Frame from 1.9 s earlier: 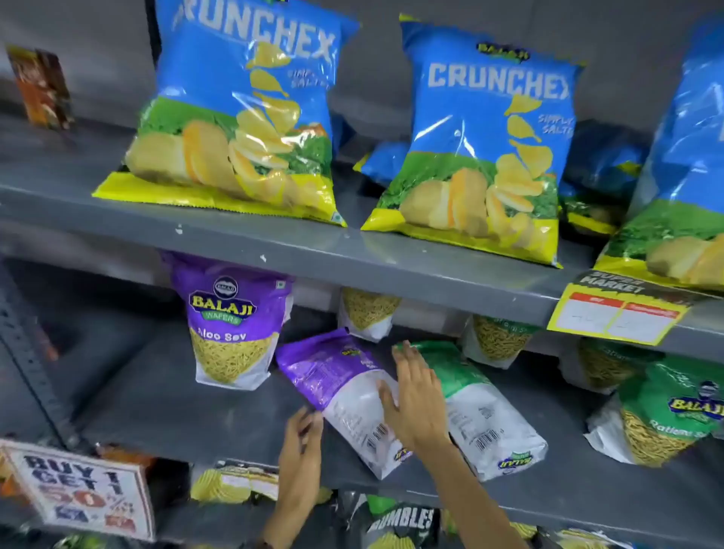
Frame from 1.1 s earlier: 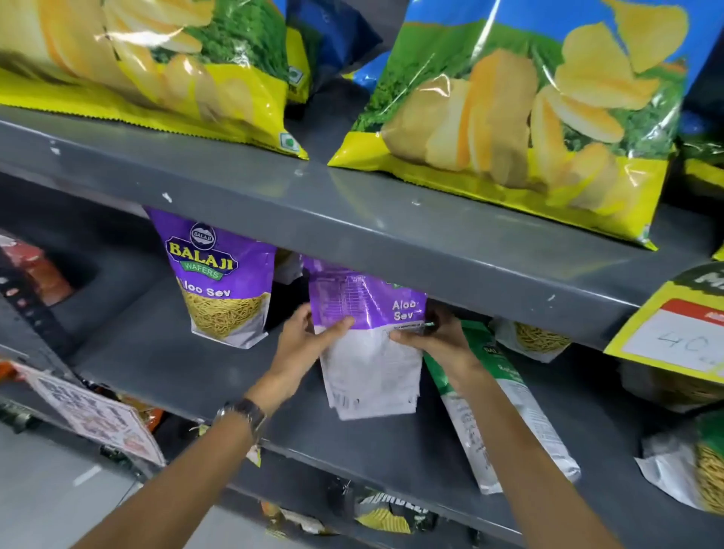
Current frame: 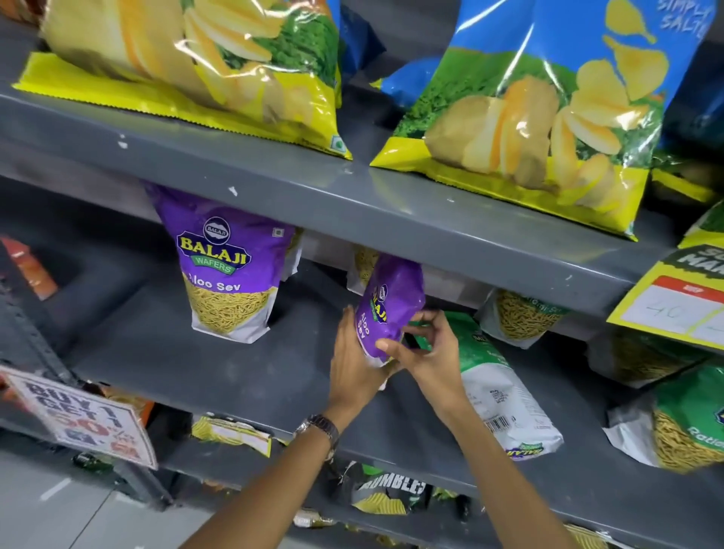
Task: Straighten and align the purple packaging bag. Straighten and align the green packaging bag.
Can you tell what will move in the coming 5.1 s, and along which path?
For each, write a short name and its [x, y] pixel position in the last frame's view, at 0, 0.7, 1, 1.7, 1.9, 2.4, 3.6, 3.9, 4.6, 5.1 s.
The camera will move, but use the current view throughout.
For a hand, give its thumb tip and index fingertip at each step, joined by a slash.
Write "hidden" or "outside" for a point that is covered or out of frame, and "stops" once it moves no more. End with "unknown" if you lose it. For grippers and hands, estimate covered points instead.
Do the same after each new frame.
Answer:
purple Aloo Sev bag: [387, 311] [368, 311] stops
green Ratlami Sev bag: [492, 385] [492, 385] [492, 385] [492, 385] [488, 386] [557, 383] [610, 380] [593, 385] [589, 380] [588, 381]
left hand: [407, 357]/[354, 307] [339, 337]/[326, 308] [349, 342]/[334, 302] [381, 375]/[358, 365] [477, 387]/[457, 386] [528, 393]/[487, 355] [602, 434]/[555, 370] [559, 414]/[530, 365] [560, 414]/[511, 357] [546, 405]/[509, 354]
right hand: [376, 346]/[405, 321] [382, 330]/[414, 297] [377, 323]/[417, 303] [494, 337]/[512, 327] [489, 361]/[494, 368] [548, 368]/[570, 353] [584, 402]/[613, 391] [611, 369]/[641, 349] [604, 374]/[624, 355] [610, 378]/[628, 363]

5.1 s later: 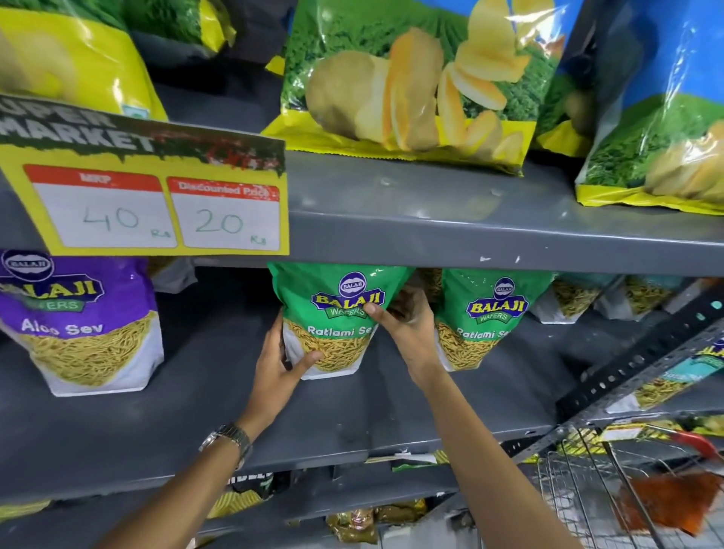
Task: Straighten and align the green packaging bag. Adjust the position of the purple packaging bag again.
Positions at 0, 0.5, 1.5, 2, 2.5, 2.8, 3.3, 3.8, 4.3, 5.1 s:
purple Aloo Sev bag: [68, 319] [68, 319] [68, 319] [68, 319] [68, 319] [68, 319] [68, 319] [68, 319] [80, 309] [15, 367]
green Ratlami Sev bag: [336, 317] [339, 314] [339, 314] [339, 314] [339, 310] [346, 331] [358, 364] [354, 364] [304, 387] [304, 387]
green Ratlami Sev bag: [486, 317] [486, 317] [514, 357] [518, 362] stops
left hand: [322, 351]/[292, 309] [445, 360]/[429, 337] [465, 369]/[463, 370] [332, 378]/[309, 360] [290, 313]/[304, 308] [287, 337]/[308, 334] [288, 371]/[311, 366] [280, 384]/[282, 353] outside/[11, 318] outside
right hand: [367, 306]/[389, 286] [523, 333]/[523, 317] [542, 379]/[532, 363] [409, 421]/[425, 388] [383, 318]/[374, 312] [398, 336]/[377, 336] [410, 368]/[387, 365] [431, 397]/[439, 380] [153, 317]/[162, 301] [122, 392]/[96, 408]

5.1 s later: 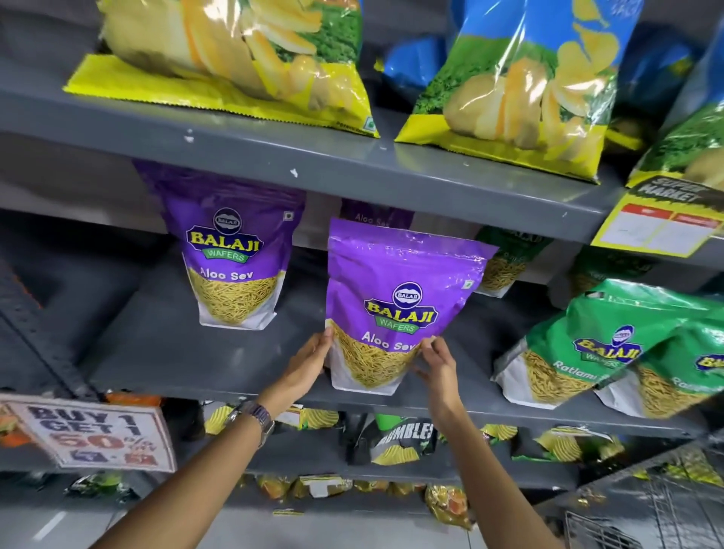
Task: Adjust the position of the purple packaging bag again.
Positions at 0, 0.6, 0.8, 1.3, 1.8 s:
purple Aloo Sev bag: [230, 251] [230, 251] [230, 251] [231, 262] [220, 291]
left hand: [331, 327]/[341, 338] [260, 322]/[250, 307] [185, 285]/[167, 276] [185, 280]/[193, 280] [165, 323]/[177, 316]
right hand: [421, 341]/[417, 347] [366, 392]/[370, 379] [271, 336]/[285, 314] [253, 298]/[259, 283] [249, 336]/[255, 319]

